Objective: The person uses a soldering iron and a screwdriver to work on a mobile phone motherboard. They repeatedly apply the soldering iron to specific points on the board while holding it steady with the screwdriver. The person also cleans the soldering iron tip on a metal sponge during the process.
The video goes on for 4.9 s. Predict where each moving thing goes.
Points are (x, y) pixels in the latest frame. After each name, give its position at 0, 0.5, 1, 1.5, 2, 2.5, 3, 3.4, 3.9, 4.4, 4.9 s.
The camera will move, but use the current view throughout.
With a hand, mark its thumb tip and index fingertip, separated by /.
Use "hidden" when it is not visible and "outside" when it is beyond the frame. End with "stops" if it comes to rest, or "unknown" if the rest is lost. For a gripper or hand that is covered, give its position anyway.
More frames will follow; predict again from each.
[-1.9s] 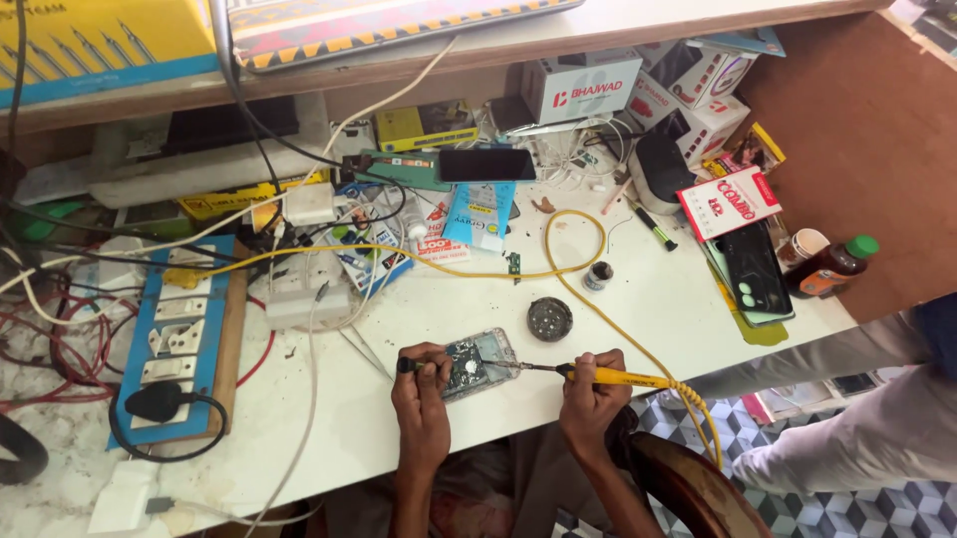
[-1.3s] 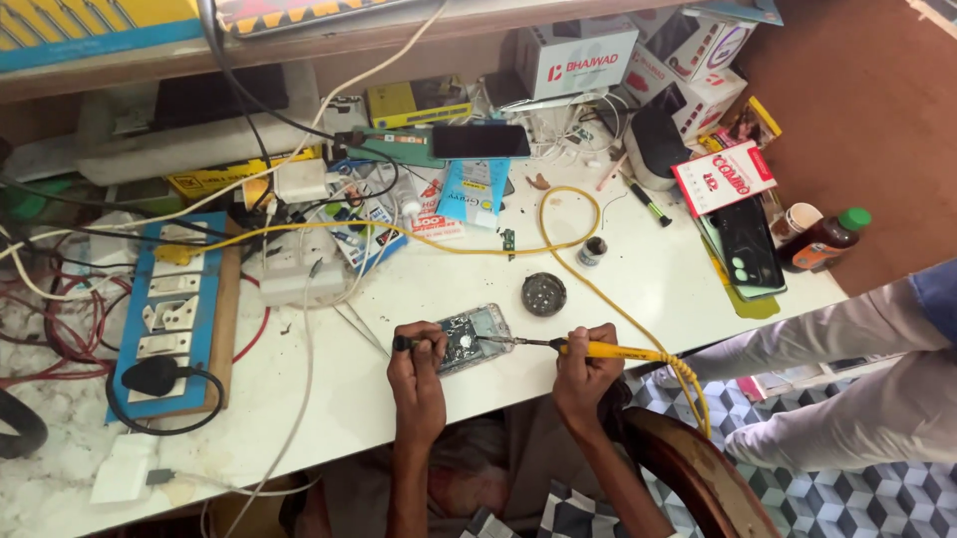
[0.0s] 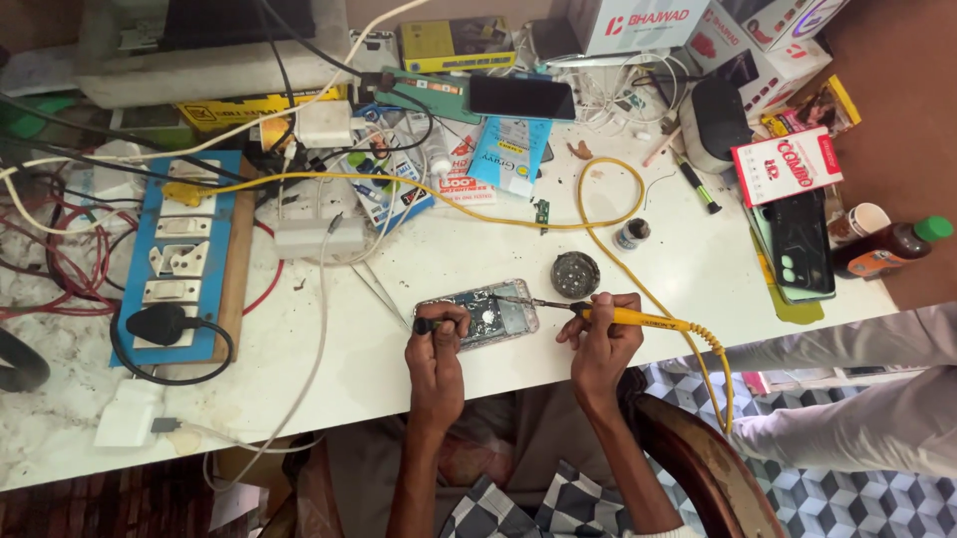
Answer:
black and green screwdriver: (429, 324) (428, 322) (432, 325) (430, 325) (430, 327) (431, 319) (430, 299) (408, 308) (403, 303) (404, 306) (418, 305)
left hand: (447, 316)/(463, 314) (448, 317)/(464, 311) (448, 317)/(465, 314) (447, 319)/(465, 314) (449, 318)/(467, 315) (449, 321)/(465, 317) (446, 295)/(457, 282) (422, 304)/(437, 296) (414, 304)/(429, 300) (423, 303)/(436, 305) (432, 298)/(445, 306)

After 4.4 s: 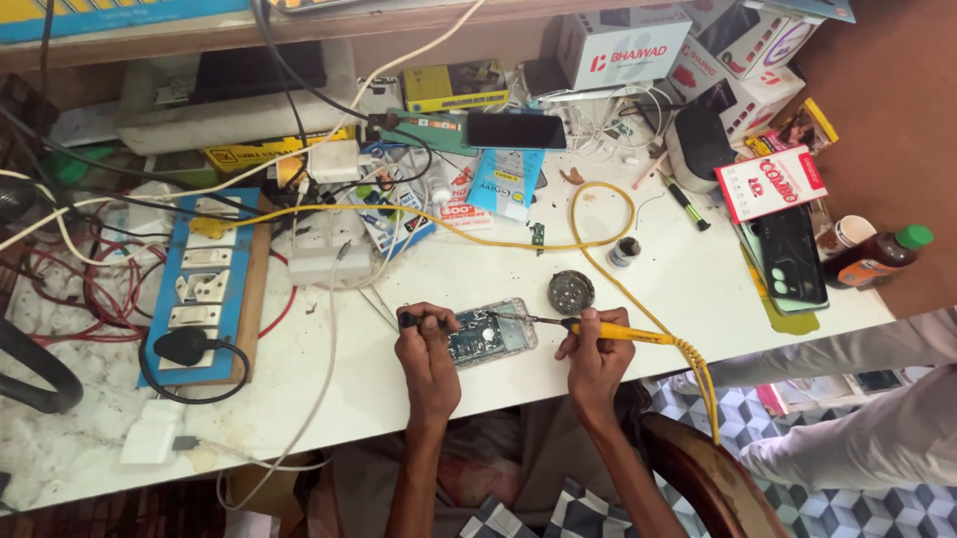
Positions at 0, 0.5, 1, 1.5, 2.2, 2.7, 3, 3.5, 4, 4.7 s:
yellow soldering iron: (604, 329) (614, 323) (614, 322) (613, 324) (614, 323) (627, 329) (629, 339) (629, 339) (632, 349) (633, 350)
right hand: (592, 310)/(588, 326) (604, 307)/(595, 322) (602, 302)/(592, 317) (601, 305)/(593, 319) (605, 305)/(597, 318) (620, 308)/(608, 322) (620, 320)/(610, 333) (623, 321)/(612, 332) (623, 328)/(619, 341) (622, 328)/(615, 347)

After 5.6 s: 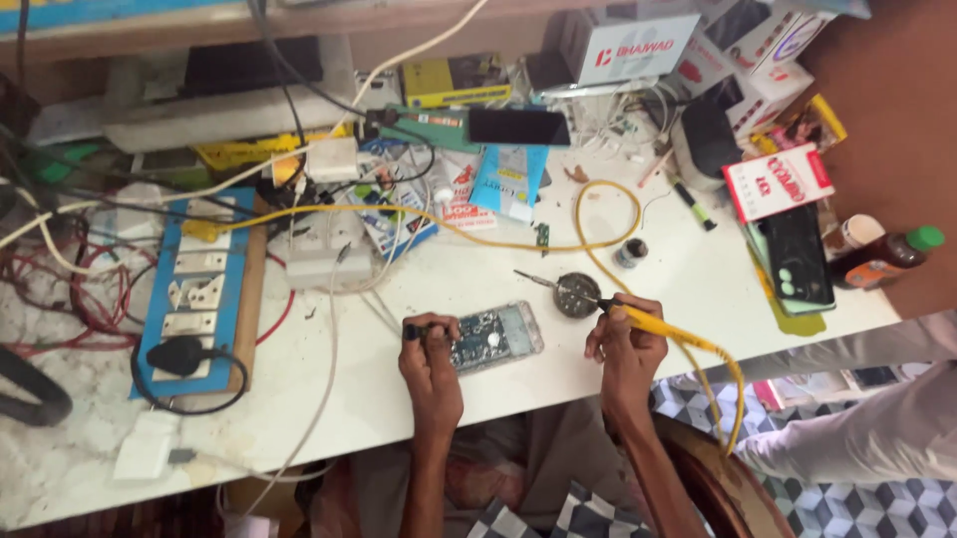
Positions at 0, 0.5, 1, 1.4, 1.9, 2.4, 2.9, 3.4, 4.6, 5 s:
yellow soldering iron: (634, 314) (643, 328) (629, 325) (626, 329) (632, 329) (628, 331) (634, 331) (627, 334) stops
black and green screwdriver: (420, 332) (415, 330) (421, 329) (422, 330) (424, 332) (424, 331) (423, 330) (429, 329) (419, 375) (426, 388)
left hand: (435, 324)/(447, 326) (432, 326)/(440, 327) (438, 324)/(449, 325) (439, 324)/(450, 324) (439, 325)/(449, 326) (440, 324)/(453, 325) (440, 323)/(452, 326) (444, 320)/(457, 326) (438, 372)/(413, 371) (446, 384)/(426, 380)
right hand: (624, 307)/(617, 301) (628, 313)/(620, 325) (616, 313)/(606, 329) (611, 314)/(602, 331) (616, 314)/(610, 330) (614, 315)/(607, 334) (621, 314)/(613, 331) (613, 318)/(606, 336) stops

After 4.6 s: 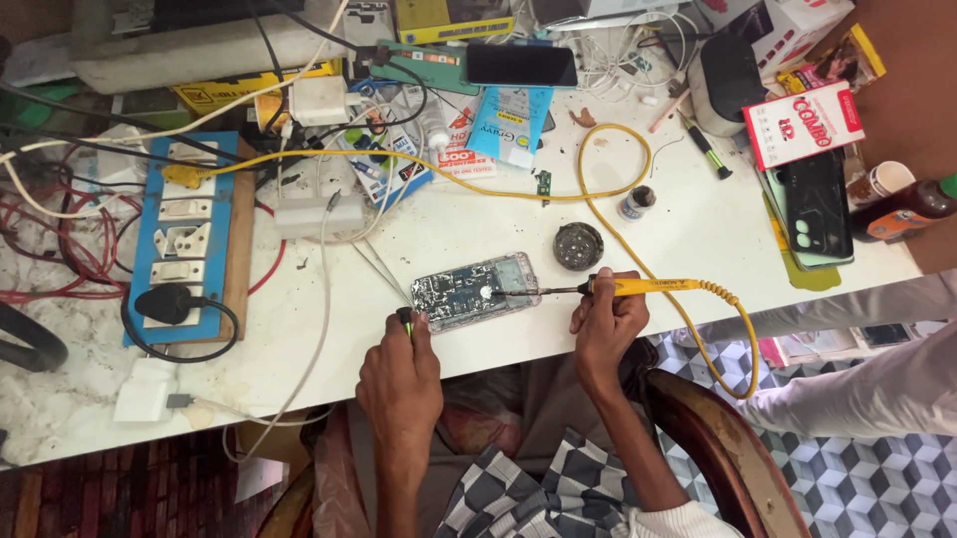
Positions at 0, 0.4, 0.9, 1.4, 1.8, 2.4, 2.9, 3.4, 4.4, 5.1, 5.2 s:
black and green screwdriver: (408, 324) (415, 337) (422, 310) (380, 317) (413, 307) (408, 266) (421, 272) stops
metal tweezers: (381, 271) (381, 271) (381, 271) (342, 272) (346, 284) stops
left hand: (427, 321)/(404, 320) (435, 334)/(416, 330) (431, 323)/(411, 284) (397, 315)/(381, 299) (427, 317)/(406, 266) (418, 266)/(433, 258) (431, 273)/(449, 266) (427, 270)/(445, 273) stops

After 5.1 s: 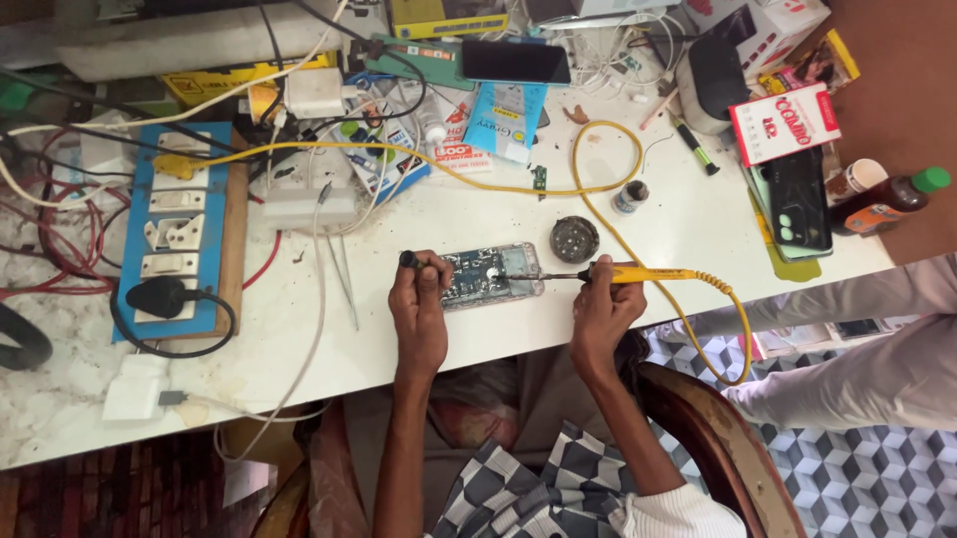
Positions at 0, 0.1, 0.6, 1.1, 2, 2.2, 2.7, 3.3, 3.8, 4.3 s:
yellow soldering iron: (619, 273) (618, 274) (618, 271) (651, 267) (638, 263) (637, 265) stops
right hand: (604, 261)/(599, 282) (604, 260)/(601, 281) (606, 257)/(600, 277) (641, 252)/(634, 273) (629, 251)/(616, 269) (625, 252)/(615, 272) (618, 256)/(608, 273) (620, 257)/(610, 267) (622, 254)/(611, 265) (615, 250)/(608, 266)

